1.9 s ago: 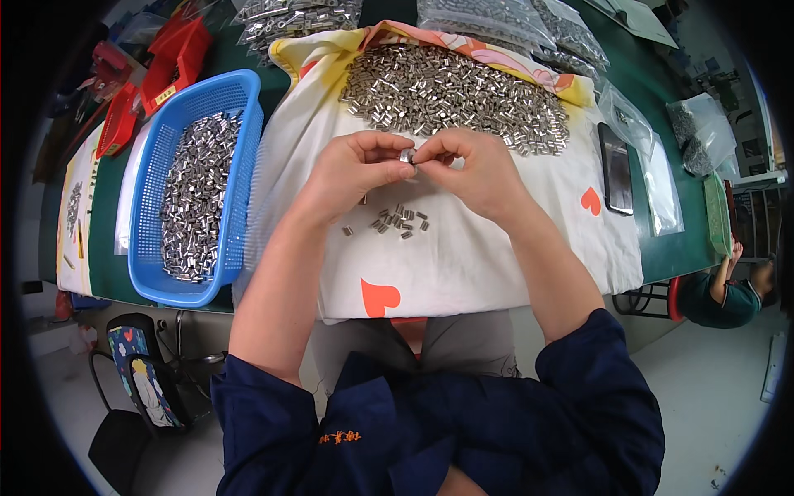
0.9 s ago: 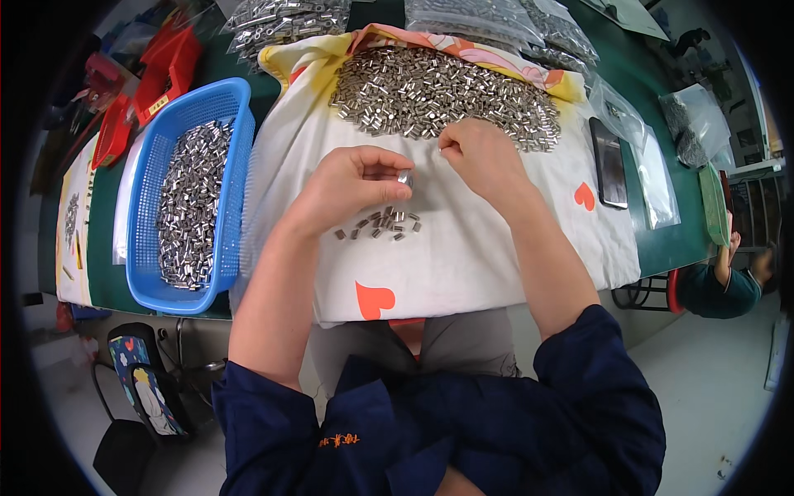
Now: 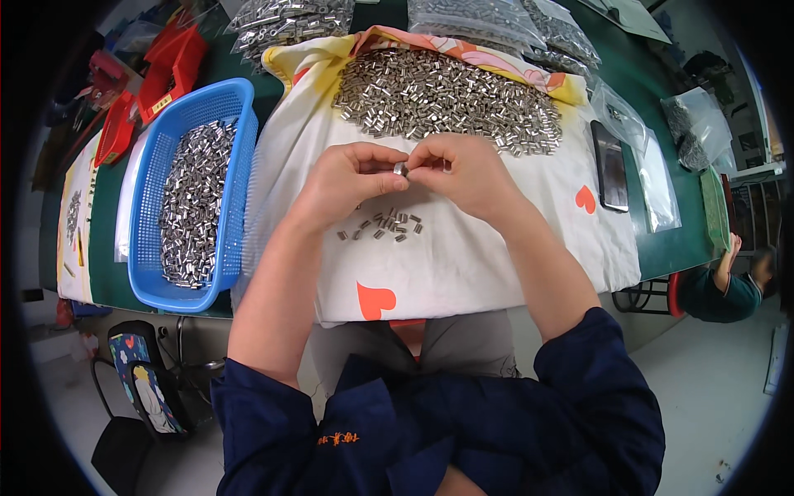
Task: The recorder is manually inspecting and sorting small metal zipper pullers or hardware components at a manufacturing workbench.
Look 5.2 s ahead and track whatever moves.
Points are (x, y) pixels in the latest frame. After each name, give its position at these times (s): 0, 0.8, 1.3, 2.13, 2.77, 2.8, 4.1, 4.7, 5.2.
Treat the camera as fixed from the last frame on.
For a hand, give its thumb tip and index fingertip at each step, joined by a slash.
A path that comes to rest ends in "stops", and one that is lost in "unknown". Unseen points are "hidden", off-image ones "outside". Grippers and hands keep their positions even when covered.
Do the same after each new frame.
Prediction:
left hand: (403, 180)/(405, 161) (411, 196)/(415, 176) (400, 171)/(402, 149) (405, 180)/(406, 160) (401, 176)/(405, 157) (400, 176)/(404, 156) (407, 184)/(411, 163) (398, 167)/(399, 146) (400, 175)/(401, 155)
right hand: (421, 171)/(419, 161) (434, 142)/(433, 138) (430, 153)/(431, 148) (426, 169)/(421, 158) (438, 144)/(435, 142) (436, 145)/(432, 144) (422, 140)/(423, 138) (419, 164)/(415, 158) (414, 170)/(422, 167)

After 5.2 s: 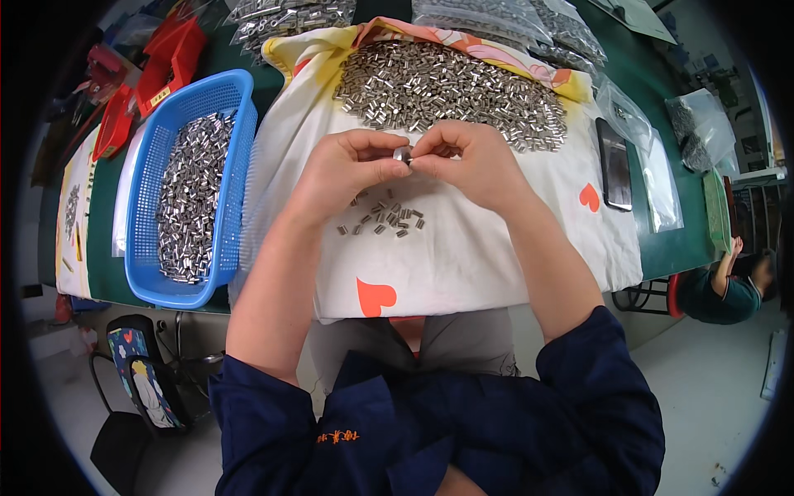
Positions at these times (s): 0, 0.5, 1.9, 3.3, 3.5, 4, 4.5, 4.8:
round silver ring gauge: (403, 155) (425, 195) (402, 161) (399, 161) (405, 180) (404, 168) (399, 156) (399, 160)
left hand: (403, 169)/(404, 148) (421, 213)/(428, 187) (397, 169)/(403, 143) (405, 178)/(406, 154) (407, 195)/(411, 170) (407, 184)/(412, 159) (401, 169)/(402, 146) (403, 174)/(404, 151)
right hand: (417, 163)/(425, 161) (471, 78)/(479, 62) (436, 156)/(431, 151) (422, 165)/(418, 157) (424, 162)/(423, 154) (428, 154)/(427, 151) (418, 161)/(417, 153) (420, 168)/(419, 159)

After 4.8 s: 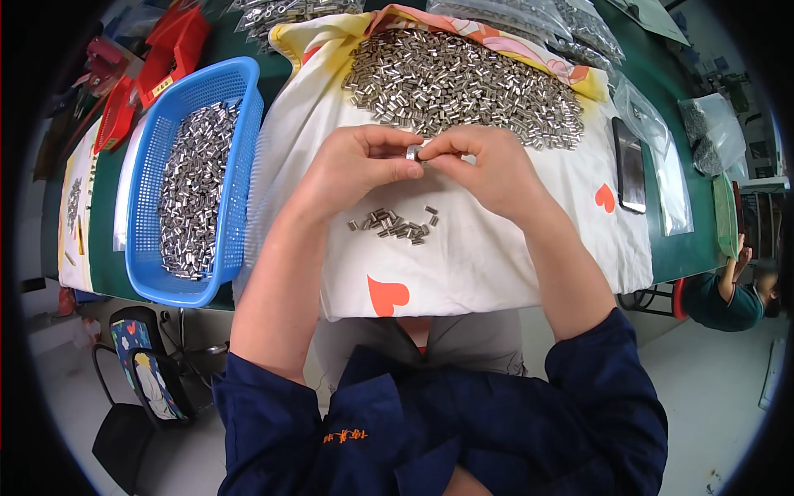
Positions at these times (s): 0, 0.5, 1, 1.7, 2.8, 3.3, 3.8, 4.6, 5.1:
right hand: (435, 162)/(435, 153) (451, 143)/(447, 140) (440, 157)/(438, 149) (441, 159)/(436, 148) (436, 153)/(434, 141) (433, 155)/(438, 148) (436, 137)/(435, 132) (434, 153)/(431, 147) (430, 164)/(433, 155)

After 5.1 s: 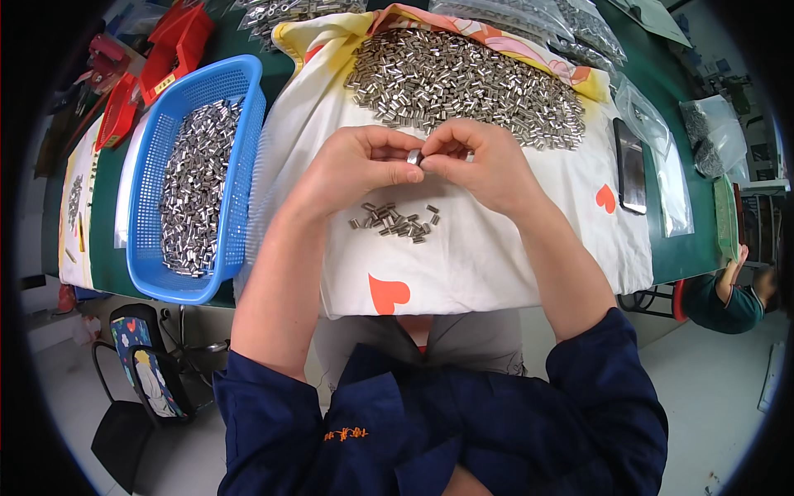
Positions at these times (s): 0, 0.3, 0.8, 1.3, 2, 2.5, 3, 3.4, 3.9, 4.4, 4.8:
right hand: (431, 163)/(433, 155) (440, 140)/(441, 135) (438, 147)/(437, 143) (436, 154)/(435, 146) (451, 147)/(451, 142) (436, 152)/(431, 145) (464, 142)/(464, 136) (455, 147)/(456, 142) (439, 154)/(436, 147) (435, 163)/(435, 154) (446, 137)/(445, 133)

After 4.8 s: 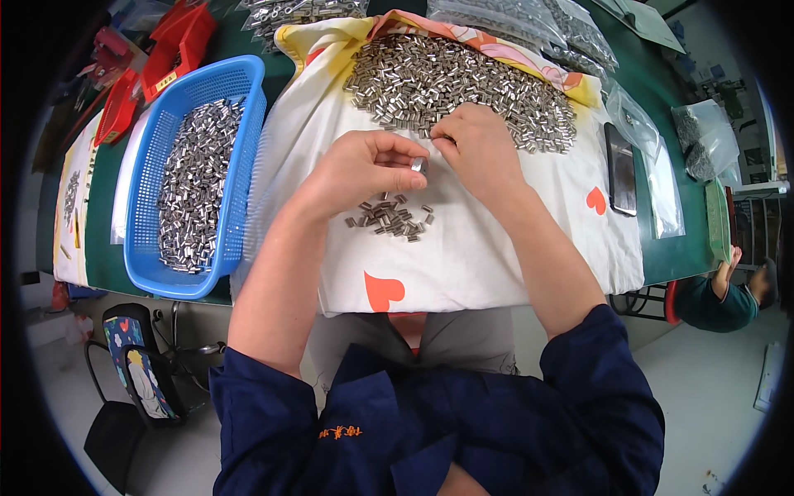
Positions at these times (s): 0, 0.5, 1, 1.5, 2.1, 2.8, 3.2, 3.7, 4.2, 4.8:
round silver ring gauge: (419, 165) (417, 159) (419, 156) (415, 148) (413, 149) (418, 175) (410, 151) (412, 152) (420, 168) (414, 149)
left hand: (415, 181)/(422, 156) (417, 173)/(422, 152) (414, 172)/(419, 147) (413, 163)/(415, 138) (413, 162)/(411, 139) (418, 188)/(422, 166) (410, 161)/(411, 139) (416, 164)/(418, 144) (414, 185)/(422, 160) (414, 163)/(417, 140)
right hand: (441, 140)/(440, 136) (441, 144)/(439, 140) (446, 145)/(442, 141) (434, 157)/(433, 152) (427, 160)/(431, 156) (448, 134)/(446, 129) (433, 157)/(432, 152) (431, 160)/(431, 154) (459, 146)/(463, 144) (436, 156)/(430, 148)

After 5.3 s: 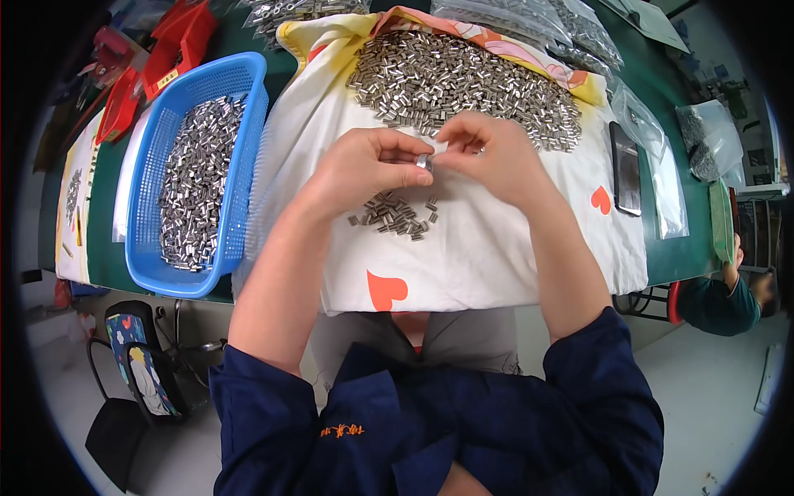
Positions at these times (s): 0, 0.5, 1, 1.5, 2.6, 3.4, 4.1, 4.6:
round silver ring gauge: (424, 161) (420, 152) (416, 146) (421, 155) (415, 145) (420, 150) (419, 146) (428, 162)
small metal sleeve: hidden hidden hidden (439, 133) (423, 145) hidden hidden hidden
left hand: (426, 177)/(429, 155) (422, 165)/(423, 144) (420, 158)/(419, 138) (424, 169)/(425, 146) (420, 158)/(419, 139) (419, 165)/(425, 138) (422, 163)/(424, 138) (427, 180)/(433, 155)
right hand: (447, 156)/(448, 147) (447, 142)/(449, 139) (436, 152)/(433, 145) (441, 143)/(439, 131) (438, 152)/(435, 143) (462, 145)/(462, 144) (439, 155)/(435, 148) (457, 137)/(460, 128)

